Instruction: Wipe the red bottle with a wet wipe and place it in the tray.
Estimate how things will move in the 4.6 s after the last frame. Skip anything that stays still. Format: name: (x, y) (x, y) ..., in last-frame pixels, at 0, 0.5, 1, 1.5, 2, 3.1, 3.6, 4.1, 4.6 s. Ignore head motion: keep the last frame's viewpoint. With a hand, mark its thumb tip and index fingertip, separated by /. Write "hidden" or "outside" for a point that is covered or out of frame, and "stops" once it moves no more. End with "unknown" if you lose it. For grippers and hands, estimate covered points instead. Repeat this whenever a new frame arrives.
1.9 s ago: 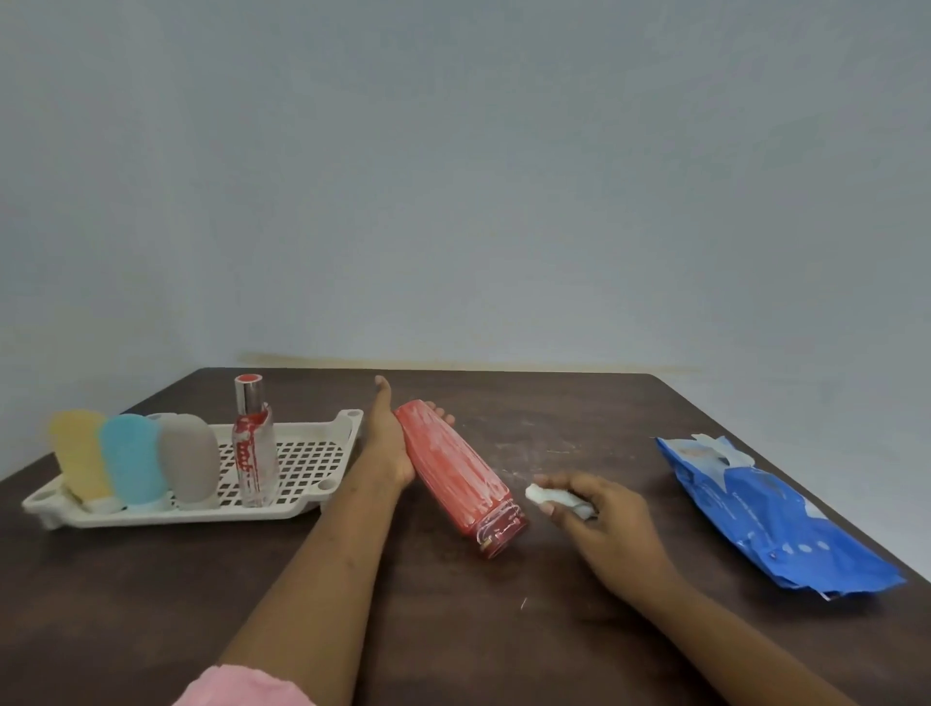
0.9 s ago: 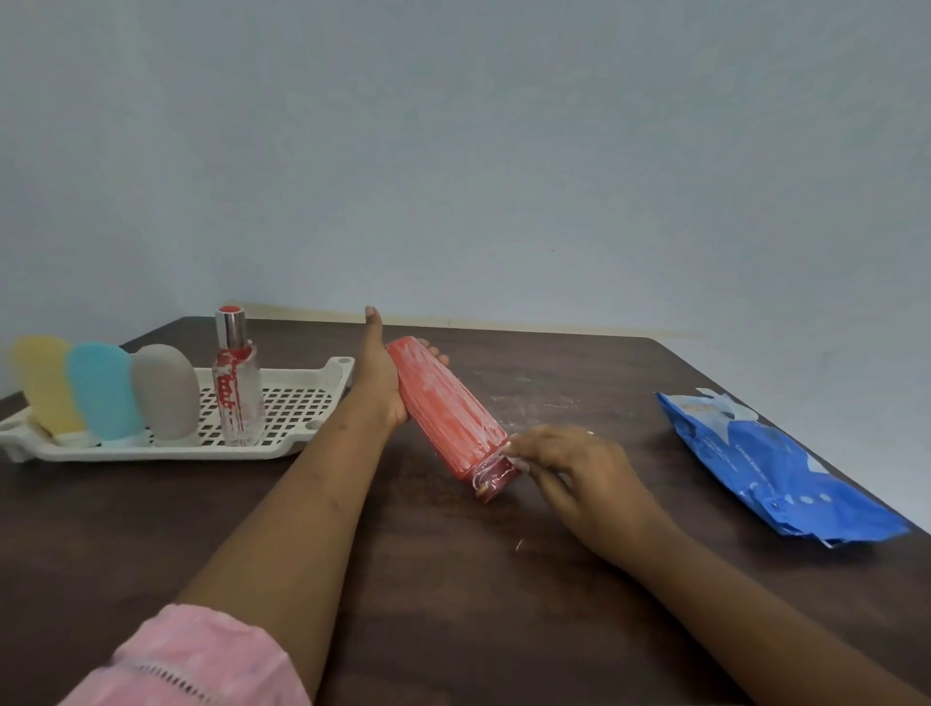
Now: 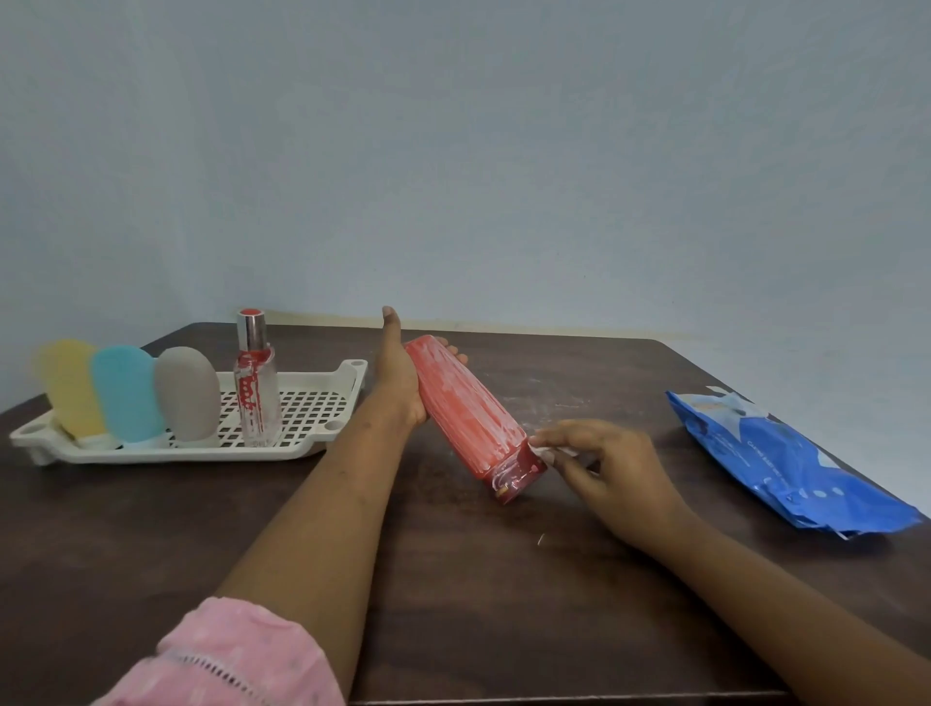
white wet wipe: (544, 453) (531, 456) (526, 457) (533, 456) (529, 465) (519, 471) (528, 489) (505, 493) (555, 445)
left hand: (393, 304)/(451, 345) (397, 302)/(456, 346) (390, 306)/(449, 347) (388, 309)/(443, 350) (387, 310)/(442, 352) (386, 307)/(439, 350) (384, 306)/(433, 347) (383, 306)/(430, 345) (387, 303)/(440, 346)
right hand: (546, 451)/(527, 434) (548, 464)/(523, 447) (543, 472)/(521, 458) (553, 468)/(528, 450) (548, 480)/(525, 465) (533, 476)/(529, 466) (522, 493)/(520, 478) (511, 496)/(507, 486) (541, 442)/(545, 430)

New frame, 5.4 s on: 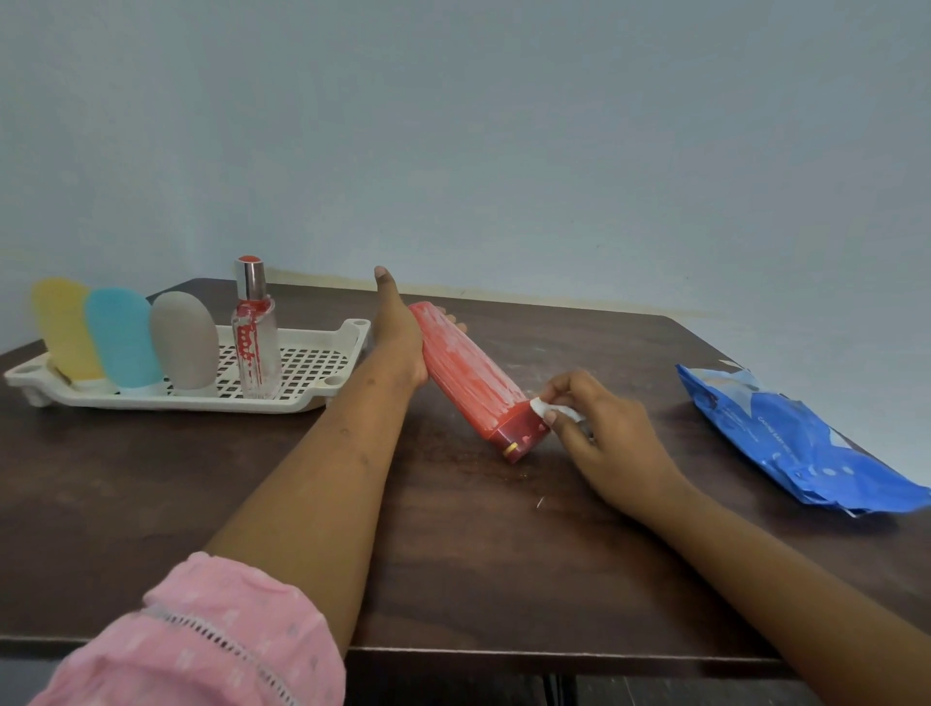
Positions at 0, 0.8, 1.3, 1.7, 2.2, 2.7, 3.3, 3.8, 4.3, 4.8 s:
red bottle: (476, 381) (471, 371) (464, 366) (470, 364) (468, 374) (476, 384) (464, 370) stops
white wet wipe: (556, 412) (569, 417) (568, 425) (571, 425) (563, 416) (591, 401) (582, 386) (556, 379) (558, 379) (549, 406)
left hand: (386, 266)/(448, 311) (374, 258)/(451, 299) (352, 255)/(437, 292) (352, 253)/(444, 289) (358, 275)/(424, 311) (435, 298)/(409, 332) (423, 338)/(424, 350) stops
right hand: (543, 409)/(538, 399) (546, 412)/(550, 395) (560, 410)/(548, 401) (566, 409)/(549, 397) (535, 434)/(543, 405) (572, 393)/(569, 379) (567, 383)/(567, 364) (549, 381)/(542, 354) (544, 380)/(542, 370) (536, 414)/(537, 404)

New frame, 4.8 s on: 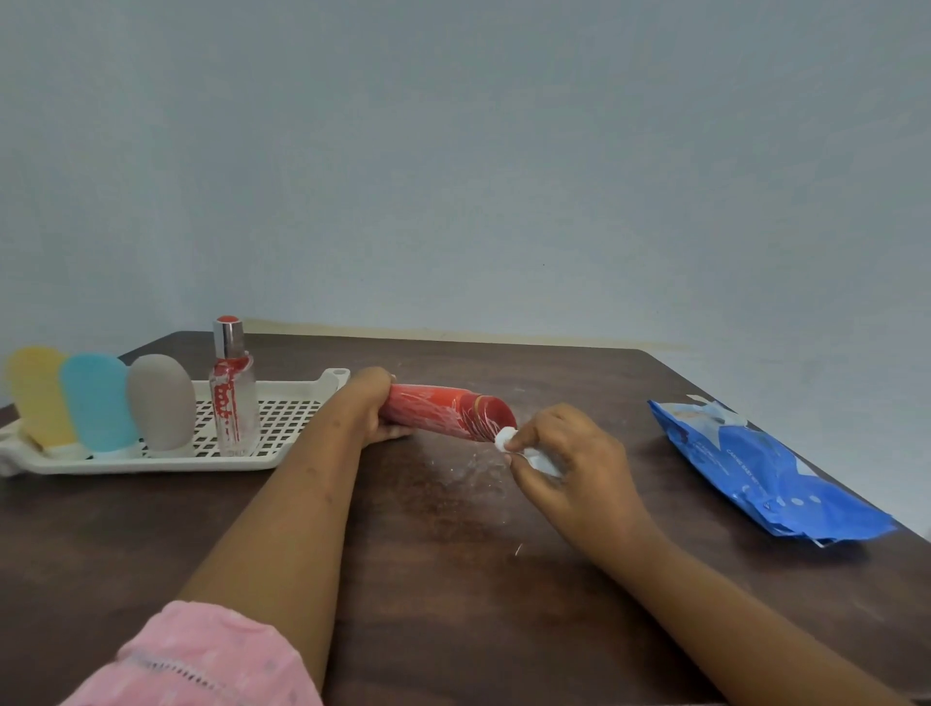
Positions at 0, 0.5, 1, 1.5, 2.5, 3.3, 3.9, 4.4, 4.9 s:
red bottle: (445, 410) (446, 415) (448, 417) (465, 416) (500, 471) (527, 442) (462, 411) (459, 418) (451, 417)
white wet wipe: (524, 450) (512, 443) (512, 438) (558, 428) (577, 460) (613, 498) (546, 470) (549, 444) (522, 445)
left hand: (397, 384)/(404, 394) (399, 383)/(402, 395) (401, 385)/(404, 395) (412, 330)/(414, 380) (473, 365)/(485, 415) (453, 346)/(472, 402) (358, 311)/(419, 343) stops
right hand: (512, 458)/(512, 449) (509, 459)/(496, 444) (512, 446)/(503, 434) (541, 424)/(540, 417) (588, 440)/(557, 453) (598, 432)/(587, 462) (545, 408)/(514, 437) (545, 437)/(539, 412) (517, 457)/(506, 444)

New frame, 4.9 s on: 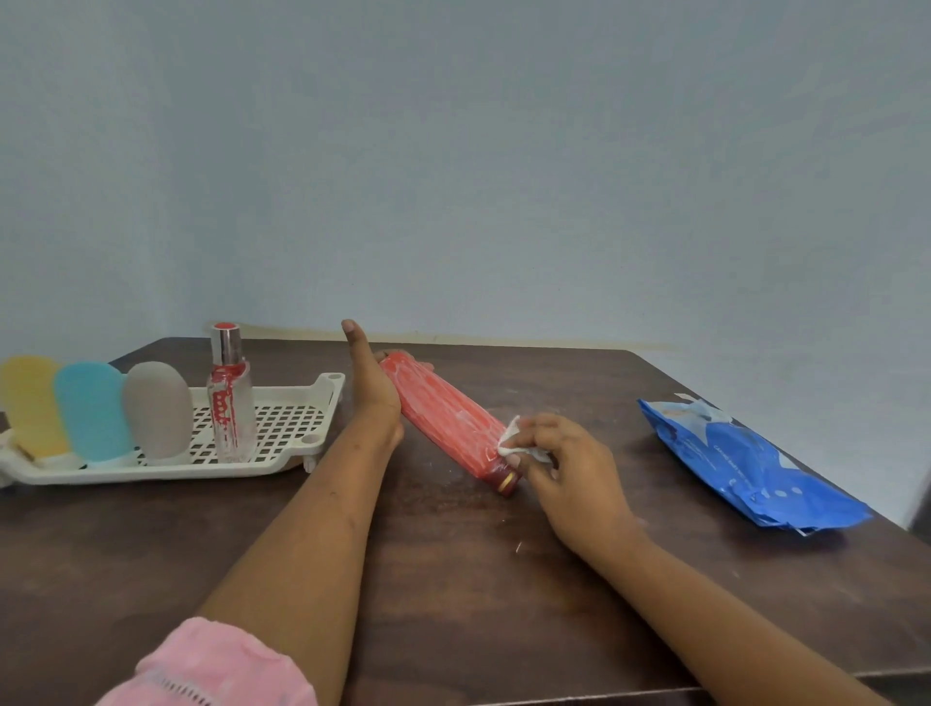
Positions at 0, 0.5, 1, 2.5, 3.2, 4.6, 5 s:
white wet wipe: (519, 445) (529, 452) (511, 458) (536, 480) (531, 464) (497, 447) (482, 453)
left hand: (351, 321)/(412, 354) (354, 317)/(415, 347) (352, 309)/(397, 340) (357, 327)/(393, 371) (351, 323)/(397, 361) (349, 310)/(406, 347) (352, 305)/(409, 347)
right hand: (514, 457)/(504, 445) (518, 454)/(510, 448) (498, 462)/(492, 455) (520, 471)/(529, 462) (518, 445)/(516, 433) (492, 442)/(479, 431) (486, 454)/(471, 443)

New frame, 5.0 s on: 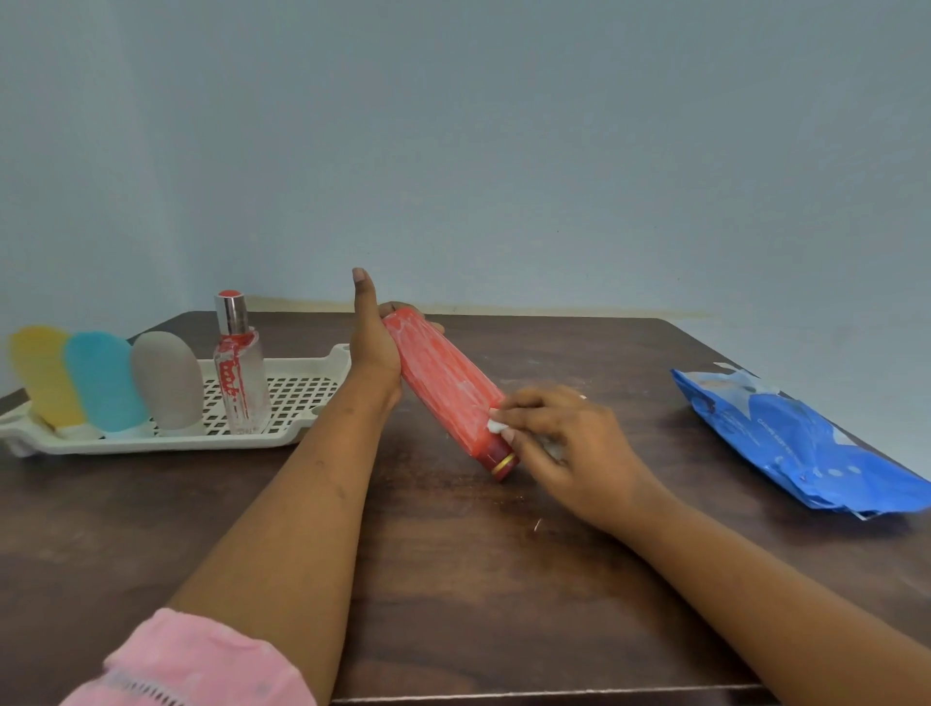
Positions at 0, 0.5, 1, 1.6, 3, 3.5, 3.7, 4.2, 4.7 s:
red bottle: (451, 390) (456, 387) (461, 382) (463, 382) stops
white wet wipe: (499, 426) (507, 411) (495, 422) (500, 411) (491, 423) (522, 396) (516, 401) (523, 393) (489, 411)
left hand: (361, 271)/(422, 316) (362, 267)/(418, 308) (374, 239)/(419, 304) (382, 245)/(406, 314) (374, 250)/(426, 312) (375, 256)/(428, 304) (376, 253)/(433, 303) (382, 250)/(441, 301) (385, 246)/(442, 300)
right hand: (502, 428)/(487, 416) (511, 410)/(503, 407) (502, 428)/(492, 423) (501, 416)/(494, 411) (499, 423)/(488, 418) (523, 391)/(515, 381) (516, 396)/(510, 384) (523, 388)/(514, 377) (503, 414)/(490, 410)

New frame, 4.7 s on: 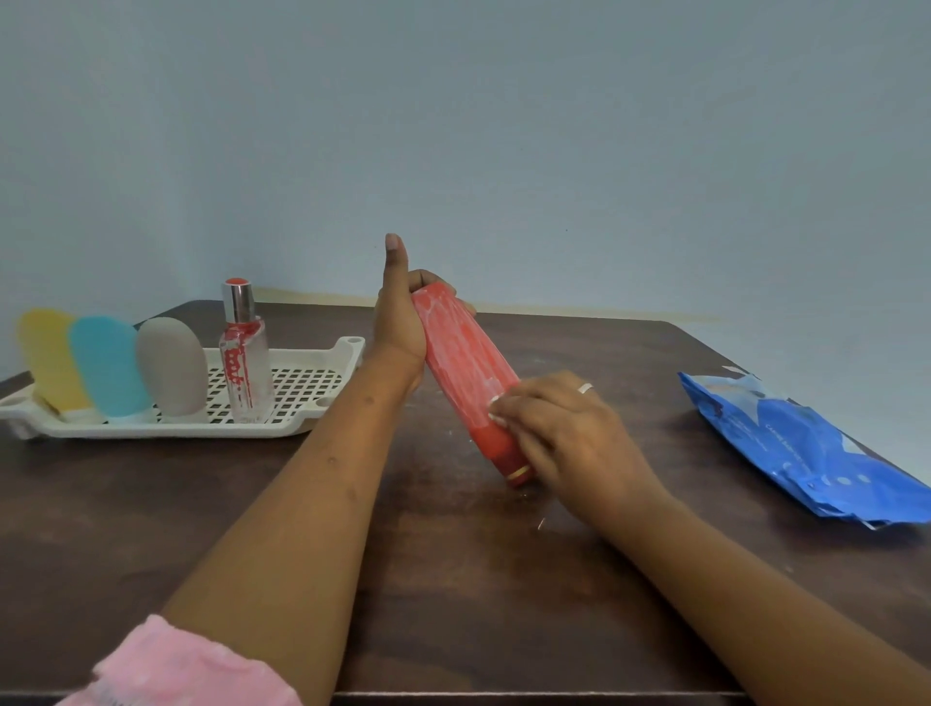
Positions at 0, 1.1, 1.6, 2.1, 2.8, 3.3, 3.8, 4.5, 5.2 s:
red bottle: (474, 381) (480, 380) (501, 382) (493, 377) (496, 383) (496, 376) (505, 382) (501, 386) (506, 391)
white wet wipe: (495, 408) (513, 390) (546, 378) (543, 380) (538, 382) (551, 381) (563, 379) (543, 373) (537, 370)
left hand: (394, 238)/(450, 294) (398, 240)/(452, 297) (421, 229)/(475, 287) (414, 233)/(469, 289) (420, 233)/(471, 293) (422, 230)/(473, 293) (426, 227)/(479, 290) (422, 232)/(477, 293) (429, 232)/(487, 298)
right hand: (508, 411)/(495, 406) (520, 391)/(512, 387) (543, 374)/(538, 365) (486, 435)/(473, 433) (527, 377)/(524, 367) (498, 431)/(480, 418) (544, 366)/(543, 358) (543, 369)/(532, 357) (537, 370)/(526, 358)

